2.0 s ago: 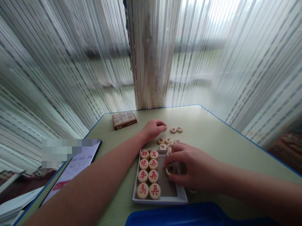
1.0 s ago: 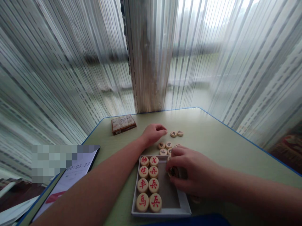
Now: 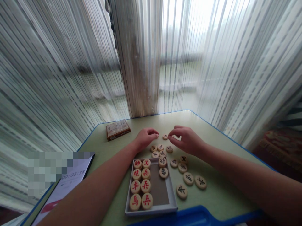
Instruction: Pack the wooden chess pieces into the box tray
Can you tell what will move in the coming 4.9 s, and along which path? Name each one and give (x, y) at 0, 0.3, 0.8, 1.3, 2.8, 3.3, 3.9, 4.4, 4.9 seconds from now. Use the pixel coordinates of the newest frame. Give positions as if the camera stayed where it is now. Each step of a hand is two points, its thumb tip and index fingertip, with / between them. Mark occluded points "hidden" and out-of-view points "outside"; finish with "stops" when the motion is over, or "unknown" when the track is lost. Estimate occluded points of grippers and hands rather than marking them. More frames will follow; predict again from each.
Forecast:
round wooden chess piece with black character: (172, 136) (172, 136) hidden hidden (178, 148) stops
left hand: (158, 136)/(159, 135) (159, 144)/(162, 138) (160, 143)/(162, 141) (160, 145)/(158, 146) (158, 143)/(158, 145) (157, 143)/(157, 144) (155, 146)/(157, 144) (159, 142)/(160, 143) (157, 146)/(161, 145)
right hand: (169, 137)/(168, 139) (172, 137)/(170, 139) (170, 139)/(164, 138) (170, 141)/(169, 141) (186, 152)/(171, 144) (186, 150)/(177, 142) (175, 154)/(165, 146) (178, 156)/(168, 147) (187, 152)/(177, 144)

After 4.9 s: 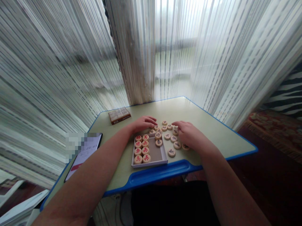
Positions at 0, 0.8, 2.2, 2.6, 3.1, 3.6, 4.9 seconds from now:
round wooden chess piece with black character: (170, 127) (170, 128) (163, 129) (157, 142) stops
left hand: (154, 126)/(158, 126) (147, 127)/(156, 124) (151, 124)/(154, 120) (151, 124)/(155, 121) (151, 124)/(155, 121) (152, 123)/(155, 121) (158, 129)/(160, 124)
right hand: (178, 129)/(171, 124) (174, 129)/(169, 129) (165, 131)/(159, 128) (160, 143)/(159, 142) (159, 144)/(157, 144) (161, 142)/(158, 144) (167, 130)/(166, 132)

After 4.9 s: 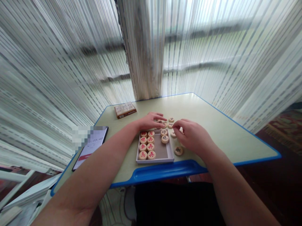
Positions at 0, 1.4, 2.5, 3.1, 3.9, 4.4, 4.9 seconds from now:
round wooden chess piece with black character: (175, 127) (166, 144) (163, 157) (165, 151) (166, 151) (165, 144) (165, 144)
left hand: (165, 126)/(167, 121) (162, 113)/(159, 114) (160, 115)/(159, 119) (160, 116)/(159, 119) (160, 116)/(159, 119) (157, 119)/(159, 119) (158, 119)/(159, 118)
right hand: (175, 128)/(173, 129) (170, 145)/(170, 145) (168, 157)/(167, 158) (166, 151)/(167, 151) (167, 152)/(167, 153) (173, 158)/(174, 157) (171, 154)/(169, 155)

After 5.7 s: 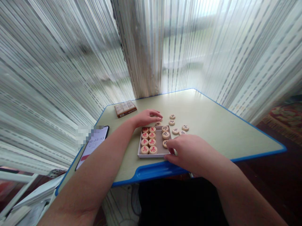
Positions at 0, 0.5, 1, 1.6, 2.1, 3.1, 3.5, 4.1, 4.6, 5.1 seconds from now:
round wooden chess piece with black character: hidden hidden (196, 142) (188, 139) (187, 129) (184, 128) stops
left hand: (162, 121)/(163, 119) (160, 122)/(161, 118) (161, 119)/(161, 117) (161, 117)/(161, 116) (158, 118)/(159, 116) (157, 117)/(157, 112) (155, 116)/(158, 111) (156, 115)/(158, 114) stops
right hand: (167, 153)/(172, 153) (167, 152)/(171, 151) (187, 151)/(182, 123) (187, 141)/(181, 131) (184, 128)/(178, 123) (183, 129)/(179, 129) (182, 129)/(177, 130) (183, 128)/(179, 130) (180, 132)/(178, 131) (179, 133)/(178, 130)

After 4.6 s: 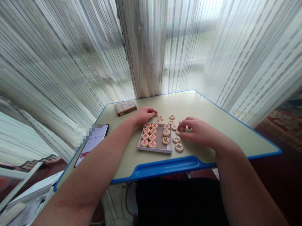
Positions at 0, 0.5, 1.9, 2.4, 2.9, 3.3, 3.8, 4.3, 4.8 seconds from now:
left hand: (155, 115)/(158, 114) (156, 115)/(158, 114) (156, 115)/(158, 114) (156, 114)/(157, 114) (155, 114)/(158, 114) (154, 115)/(158, 114) (161, 117)/(162, 118) (162, 124)/(161, 124) (159, 123)/(156, 124)

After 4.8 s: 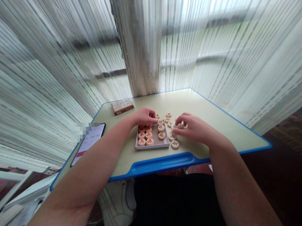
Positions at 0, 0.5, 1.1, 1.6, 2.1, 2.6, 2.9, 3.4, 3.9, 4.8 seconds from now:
round wooden chess piece with black character: (179, 126) (168, 129) (162, 132) stops
round wooden chess piece with black character: (175, 144) (175, 144) (175, 144) (175, 144) (175, 144) (176, 144) (180, 136) (169, 131) (166, 135) (167, 130)
right hand: (173, 130)/(175, 127) (166, 131)/(168, 128) (162, 134)/(164, 131) (161, 134)/(163, 131) (180, 141)/(183, 138) (175, 145)/(175, 141) (179, 139)/(182, 140) (165, 133)/(168, 132) (162, 138)/(167, 135) (165, 134)/(160, 130)

